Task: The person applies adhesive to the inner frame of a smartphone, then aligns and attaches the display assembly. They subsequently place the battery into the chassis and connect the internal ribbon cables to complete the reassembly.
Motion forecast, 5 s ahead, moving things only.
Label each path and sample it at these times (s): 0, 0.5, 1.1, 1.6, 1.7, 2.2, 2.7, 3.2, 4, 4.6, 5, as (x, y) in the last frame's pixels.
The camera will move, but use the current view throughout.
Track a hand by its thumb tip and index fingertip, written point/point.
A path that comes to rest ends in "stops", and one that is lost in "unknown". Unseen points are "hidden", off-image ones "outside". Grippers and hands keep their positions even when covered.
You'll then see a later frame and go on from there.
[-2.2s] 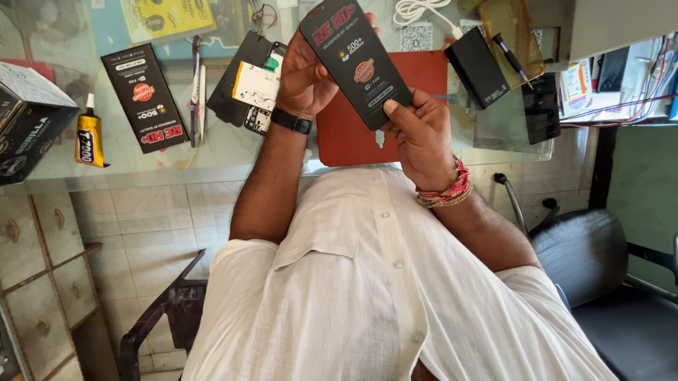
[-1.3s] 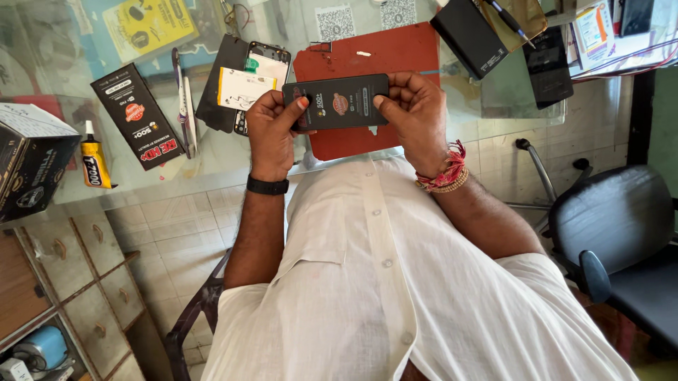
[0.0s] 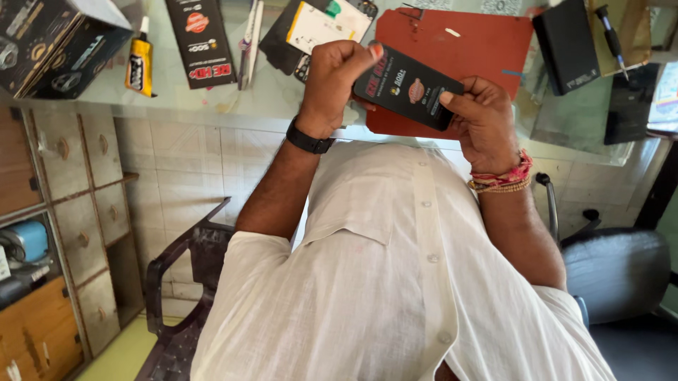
smartphone chassis with printed screen film: (408, 88) (409, 86) (455, 75) (457, 80) (460, 80) (456, 79) (443, 82) (434, 85) (426, 86) (431, 84) (422, 83)
left hand: (375, 46)/(376, 68) (386, 81)/(359, 70) (442, 77)/(443, 79) (461, 91)/(456, 95) (461, 88)/(458, 93) (462, 86)/(458, 88) (421, 93)/(422, 94) (391, 98)/(397, 92) (386, 117)/(399, 92) (389, 117)/(397, 82) (377, 109)/(392, 76)
right hand: (447, 96)/(450, 91) (445, 100)/(457, 89) (489, 81)/(496, 78) (484, 106)/(492, 93) (486, 105)/(495, 92) (481, 98)/(491, 91) (464, 106)/(486, 88) (464, 107)/(475, 93) (452, 108)/(463, 100) (428, 101)/(430, 97) (415, 95)/(415, 92)

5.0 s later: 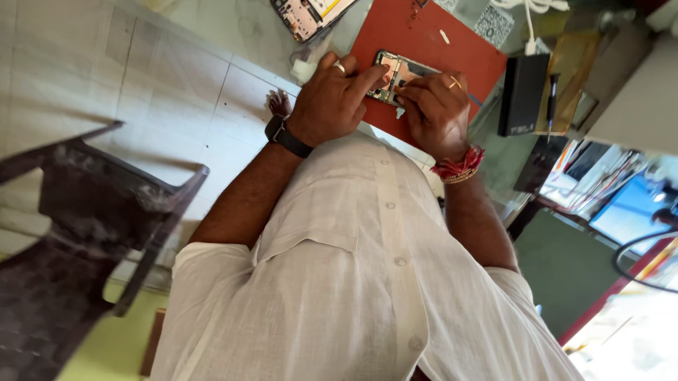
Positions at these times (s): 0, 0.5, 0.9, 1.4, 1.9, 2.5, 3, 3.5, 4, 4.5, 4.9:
left hand: (354, 94)/(383, 65) (351, 88)/(372, 63) (354, 85)/(372, 64) (356, 85)/(374, 62) (360, 83)/(375, 61) (359, 85)/(376, 65) (356, 87)/(375, 69) (360, 91)/(376, 70) (354, 93)/(367, 71) (403, 98)/(401, 78) (403, 96)/(408, 78)
right hand: (400, 95)/(404, 92) (395, 93)/(386, 83) (394, 95)/(382, 83) (396, 92)/(385, 83) (395, 91)/(387, 81) (395, 93)/(386, 80) (401, 89)/(393, 78) (390, 105)/(383, 88) (382, 102)/(375, 88) (475, 112)/(471, 100) (460, 122)/(452, 116)

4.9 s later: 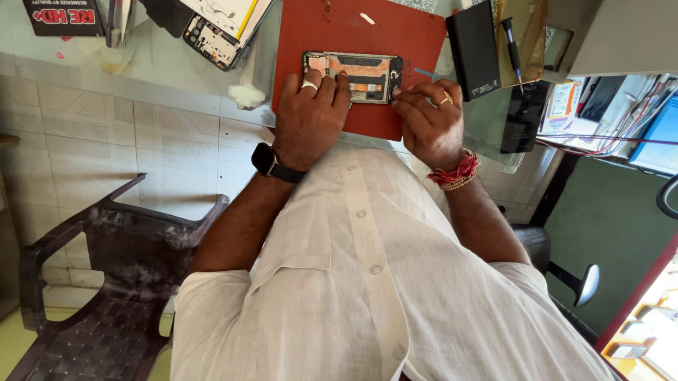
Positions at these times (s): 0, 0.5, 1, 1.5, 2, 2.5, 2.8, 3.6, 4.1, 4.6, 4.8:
smartphone chassis with printed screen film: (352, 78) (351, 72) (349, 70) (348, 66) (341, 57) (339, 55) (339, 55) (334, 57) (336, 53) (327, 57) (328, 57)
left hand: (341, 92)/(341, 73) (340, 88)/(341, 73) (338, 86)/(337, 74) (330, 88)/(329, 77) (335, 98)/(339, 77) (350, 107)/(333, 72) (350, 106)/(330, 73) (351, 105)/(329, 72) (350, 107)/(326, 71) (350, 112)/(335, 70) (349, 118)/(330, 73)
right hand: (407, 105)/(396, 102) (393, 96)/(378, 84) (385, 92)/(367, 81) (373, 90)/(358, 77) (365, 76)/(339, 64) (356, 74)/(326, 59) (356, 74)/(329, 60) (360, 67)/(331, 59) (361, 80)/(337, 66) (353, 61)/(332, 64) (348, 60)/(330, 69)

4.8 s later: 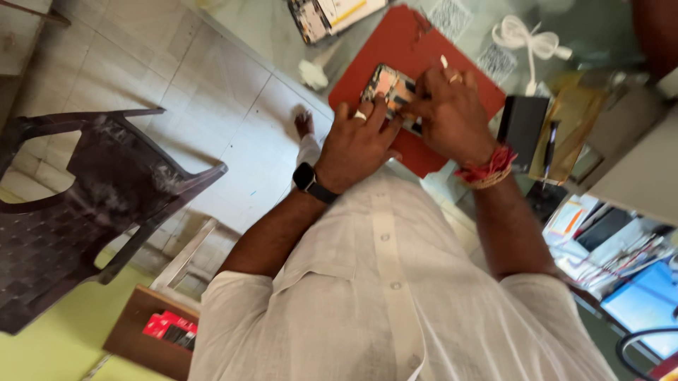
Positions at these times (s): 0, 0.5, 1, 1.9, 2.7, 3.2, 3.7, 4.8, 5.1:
smartphone chassis with printed screen film: (404, 102) (406, 122) (430, 120) (429, 131) (421, 126) (423, 124) (420, 118) (424, 110) (425, 111)
white battery with yellow edges: (347, 7) (347, 7) outside (540, 138) (523, 185) (519, 189) (506, 181) (494, 89) (492, 75)
left hand: (398, 159)/(400, 115) (398, 166)/(398, 130) (406, 171)/(411, 155) (406, 192)/(426, 139) (398, 183)/(418, 135) (398, 184)/(421, 133) (407, 185)/(432, 131) (415, 179)/(423, 121) (415, 178)/(425, 120)
right hand: (419, 111)/(401, 112) (372, 47)/(379, 23) (339, 28)/outside (515, 131)/(524, 120) (488, 182)/(505, 169) (495, 178)/(504, 174) (487, 181)/(495, 167) (473, 110)/(502, 80) (477, 101)/(493, 78)

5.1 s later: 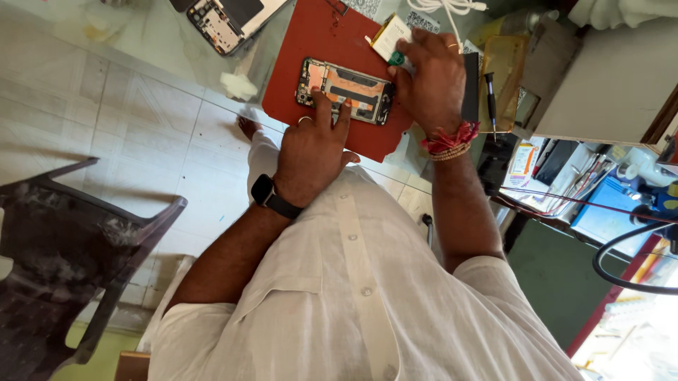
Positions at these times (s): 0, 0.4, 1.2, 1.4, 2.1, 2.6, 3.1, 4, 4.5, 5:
smartphone chassis with printed screen film: (345, 92) (343, 93) (341, 89) (332, 89) (332, 79) (330, 87) (328, 83) (318, 80) (316, 83) (322, 82)
white battery with yellow edges: (395, 41) (445, 42) (444, 91) (443, 88) (357, 88) (345, 89) (343, 86) (326, 85) hidden hidden
left hand: (356, 159)/(347, 100) (356, 158)/(342, 102) (349, 154)/(338, 99) (347, 156)/(334, 101) (348, 146)/(326, 97) (328, 117)/(311, 86) (327, 116)/(314, 84) (343, 125)/(332, 90) (343, 126)/(330, 90) (337, 123)/(326, 101)
right hand: (395, 69)/(401, 43) (434, 50)/(453, 17) (422, 108)/(436, 77) (473, 97)/(447, 71) (367, 115)/(363, 83) (356, 116)/(351, 88) (346, 115)/(346, 85) (338, 82)/(323, 65) (336, 88)/(320, 67) (331, 94)/(318, 75)

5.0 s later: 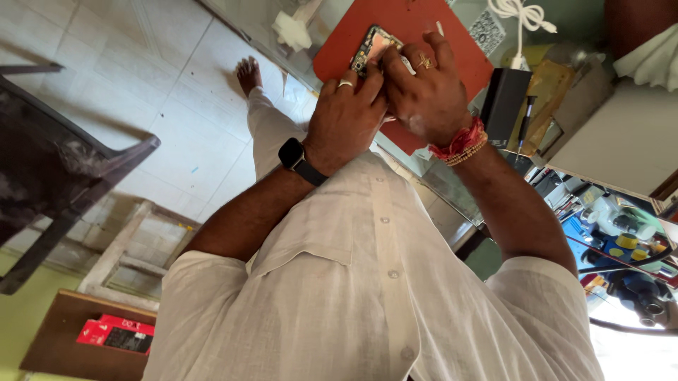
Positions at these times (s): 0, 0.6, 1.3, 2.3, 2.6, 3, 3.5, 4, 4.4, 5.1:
smartphone chassis with printed screen film: (395, 70) (388, 71) (382, 70) (389, 97) (386, 97) (385, 95) (381, 77) stops
white battery with yellow edges: hidden hidden (390, 71) (396, 91) stops
black-rimmed phone inner frame cover: outside outside outside (346, 1) (341, 1) (380, 47) (401, 140) (384, 133) (371, 126) (373, 125)
left hand: (382, 112)/(377, 88) (385, 119)/(381, 80) (367, 111)/(364, 99) (326, 53)/outside (319, 45)/outside (343, 75)/(365, 8) (358, 151)/(395, 115) (345, 145)/(370, 109) (329, 132)/(337, 115) (334, 118)/(338, 110)
right hand: (389, 82)/(384, 59) (391, 78)/(384, 55) (398, 101)/(405, 74) (432, 141)/(448, 118) (428, 141)/(452, 117) (429, 138)/(454, 114) (443, 164)/(466, 146) (397, 161)/(403, 158) (389, 158)/(396, 159) (376, 123)/(381, 113)

